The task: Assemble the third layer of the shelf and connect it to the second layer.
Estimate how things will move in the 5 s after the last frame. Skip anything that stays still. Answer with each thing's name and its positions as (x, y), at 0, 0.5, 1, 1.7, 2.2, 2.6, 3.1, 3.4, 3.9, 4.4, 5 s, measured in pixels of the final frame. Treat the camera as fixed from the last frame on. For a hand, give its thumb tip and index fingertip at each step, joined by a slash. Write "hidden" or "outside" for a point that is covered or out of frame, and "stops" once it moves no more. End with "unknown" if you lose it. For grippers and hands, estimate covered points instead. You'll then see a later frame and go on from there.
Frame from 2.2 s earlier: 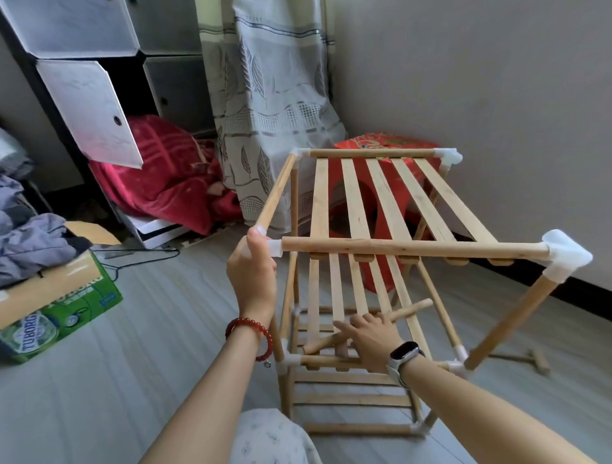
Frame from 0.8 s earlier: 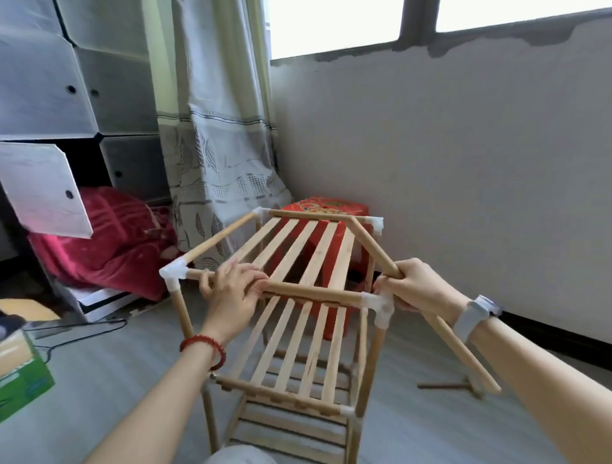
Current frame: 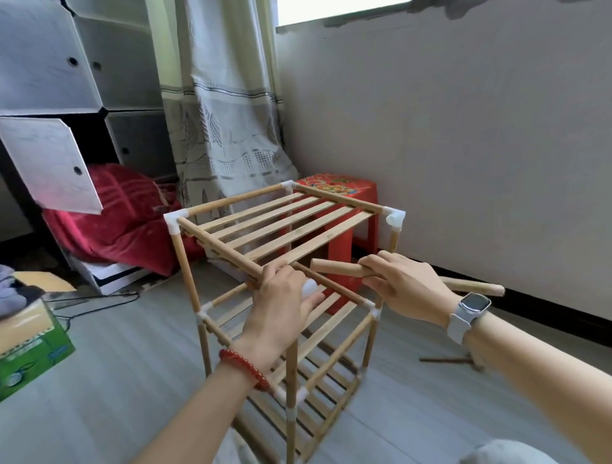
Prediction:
wooden slatted shelf rack: (287, 306) (283, 303) (283, 293) (277, 295) (291, 291) (292, 288) (293, 287) (291, 290) (287, 282) (298, 284) (296, 286)
round wooden rod: (406, 277) (341, 267) (300, 253) (288, 254) (318, 259) (326, 254) (326, 254) (326, 254) (326, 254) (326, 254) (325, 248)
left hand: (321, 286)/(308, 277) (258, 274)/(252, 293) (215, 256)/(242, 255) (315, 253)/(311, 247) (356, 270)/(347, 280) (357, 246)/(379, 222) (345, 241)/(376, 222) (346, 243)/(375, 227) (335, 235)/(362, 217) (382, 236)/(388, 214) (373, 264)/(365, 267)
right hand: (361, 271)/(352, 256) (310, 281)/(303, 269) (277, 278)/(275, 274) (363, 214)/(365, 210) (372, 239)/(368, 249) (376, 243)/(372, 257) (379, 239)/(376, 255) (377, 242)/(374, 259) (378, 258)/(377, 276) (406, 241)/(405, 261) (394, 244)/(388, 253)

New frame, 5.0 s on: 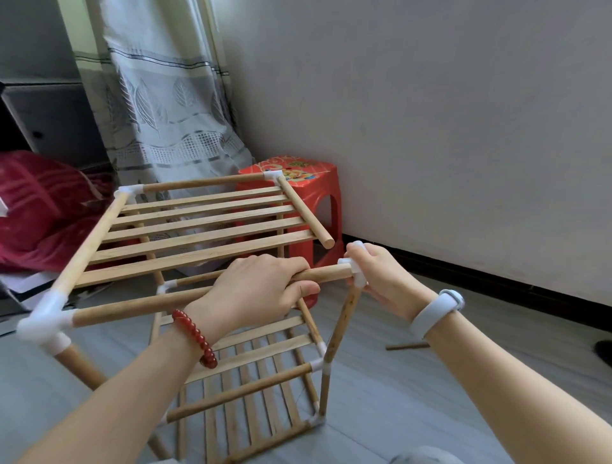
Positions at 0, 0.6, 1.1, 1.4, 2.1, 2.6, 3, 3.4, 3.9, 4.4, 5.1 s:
wooden slatted shelf rack: (225, 311) (227, 308) (226, 310) (225, 310) (197, 317) (172, 331) (223, 342) (214, 351) (228, 346) (235, 331) (243, 333)
round wooden rod: (220, 294) (221, 293) (206, 293) (201, 285) (107, 296) (18, 335) (3, 300) outside (25, 292) (58, 252) (62, 263)
left hand: (319, 278)/(311, 279) (314, 277)/(308, 276) (313, 278)/(305, 281) (298, 274)/(285, 283) (210, 274)/(183, 313) (272, 319)/(240, 328) (123, 354)/(109, 350) (144, 358)/(122, 301) (94, 322)/(123, 305) (93, 289)/(118, 270) (113, 294)/(132, 267)
right hand: (346, 245)/(340, 257) (351, 244)/(345, 262) (331, 239)/(324, 262) (349, 223)/(329, 251) (289, 268)/(273, 273) (258, 276)/(262, 264) (171, 319)/(187, 305) (162, 325)/(178, 313) (171, 334)/(174, 330) (149, 322)/(137, 286) (164, 300)/(180, 300)

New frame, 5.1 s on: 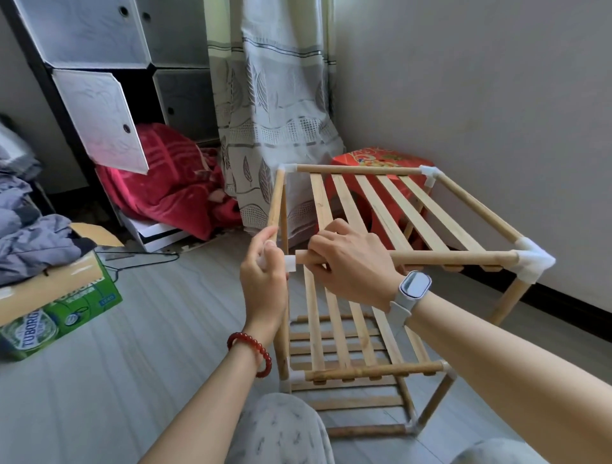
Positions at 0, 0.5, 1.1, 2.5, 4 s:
wooden slatted shelf rack: (368, 297) (370, 301) (365, 294) (373, 306) (376, 327)
round wooden rod: (275, 205) (277, 205) (273, 198) (324, 243) hidden
left hand: (272, 241)/(280, 223) (273, 241)/(289, 233) (270, 232)/(289, 233) (428, 288)/(377, 281) (358, 446)/(345, 450)
right hand: (305, 254)/(316, 257) (313, 261)/(317, 262) (311, 258)/(312, 252) (428, 247)/(435, 247) (329, 407)/(330, 391)

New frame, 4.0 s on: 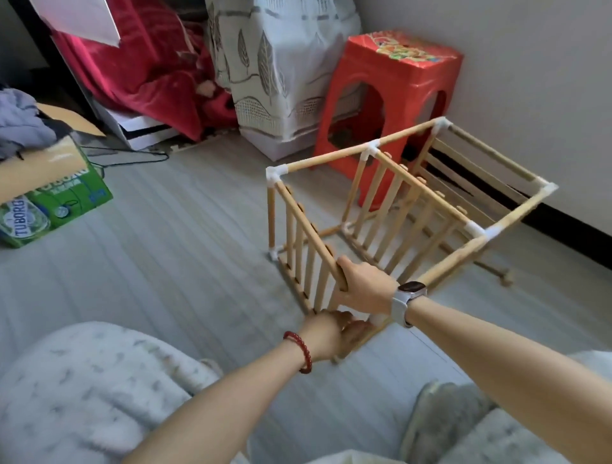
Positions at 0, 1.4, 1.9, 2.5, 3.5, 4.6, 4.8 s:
wooden slatted shelf rack: (392, 220) (449, 224) (448, 226) (443, 225) (440, 226) (436, 224) (434, 220)
round wooden rod: hidden (471, 364) (466, 361) (460, 357) (456, 355) (446, 350) (445, 347)
left hand: (362, 321)/(347, 326) (480, 342)/(466, 330) (482, 342)/(463, 333) (478, 339)/(460, 331) (447, 329)/(439, 328) (403, 296)/(406, 294) (410, 289)/(410, 290)
right hand: (338, 289)/(340, 276) (530, 302)/(524, 323) (519, 302)/(514, 321) (515, 303)/(509, 321) (514, 307)/(499, 322) (498, 301)/(509, 291) (494, 294)/(512, 286)

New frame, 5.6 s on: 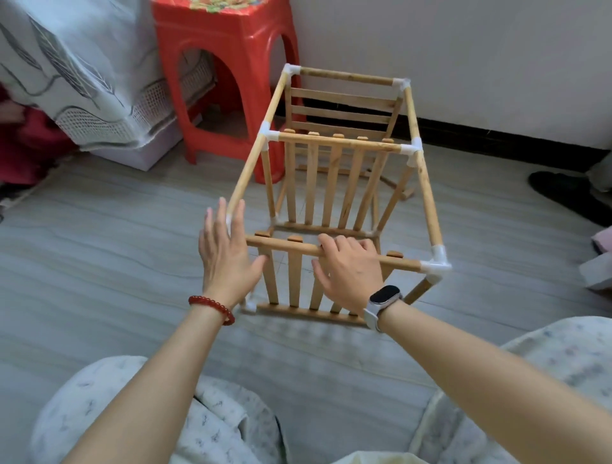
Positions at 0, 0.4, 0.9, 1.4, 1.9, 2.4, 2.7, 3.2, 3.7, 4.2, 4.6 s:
wooden slatted shelf rack: (330, 191) (331, 189) (356, 186) (383, 186) (409, 176) (432, 117) (444, 110) (465, 88) (406, 120) (369, 157) (381, 144)
round wooden rod: (417, 292) (425, 285) (450, 279) (485, 262) (559, 202) (593, 118) outside outside outside (398, 34) outside
two wooden rods joined by a white corner connector: (247, 304) (250, 304) (282, 314) (305, 322) (370, 317) (416, 257) (471, 222) (552, 315) stops
left hand: (262, 253)/(237, 199) (241, 250)/(242, 246) (284, 263)/(282, 269) (321, 242)/(318, 249) (396, 175)/(387, 194) (436, 88)/(425, 108) (457, 31)/outside outside outside (340, 29)/(358, 79) outside/(324, 35)
right hand: (317, 261)/(323, 249) (338, 243)/(335, 239) (369, 269)/(364, 227) (379, 281)/(391, 260) (402, 228)/(426, 217) (416, 156)/(479, 111) (442, 133)/(496, 76) (554, 79)/(564, 6) (485, 39)/(484, 11) (411, 129)/(406, 127) (416, 73)/(409, 55)

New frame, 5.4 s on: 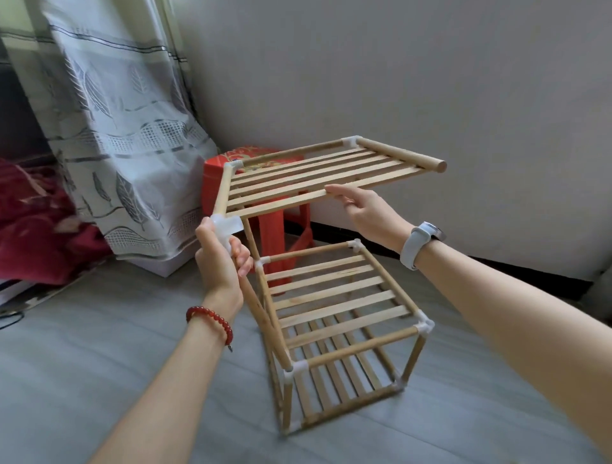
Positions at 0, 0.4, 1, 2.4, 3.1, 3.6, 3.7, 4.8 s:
wooden slatted shelf rack: (325, 292) (326, 294) (331, 295) (317, 298) (295, 299) (277, 285) stops
round wooden rod: (292, 151) (299, 156) (305, 161) (315, 163) (330, 165) (316, 159) (316, 159) hidden
left hand: (207, 216)/(235, 248) (231, 241)/(255, 271) (257, 247)/(279, 280) (215, 233)/(237, 261) (197, 247)/(169, 239) (397, 345)/(391, 324) (421, 361)/(418, 345) outside
right hand: (347, 200)/(325, 186) (362, 218)/(340, 205) (377, 229)/(355, 217) (430, 216)/(417, 212) (388, 233)/(380, 250) (499, 345)/(489, 351) (539, 393)/(528, 398) outside

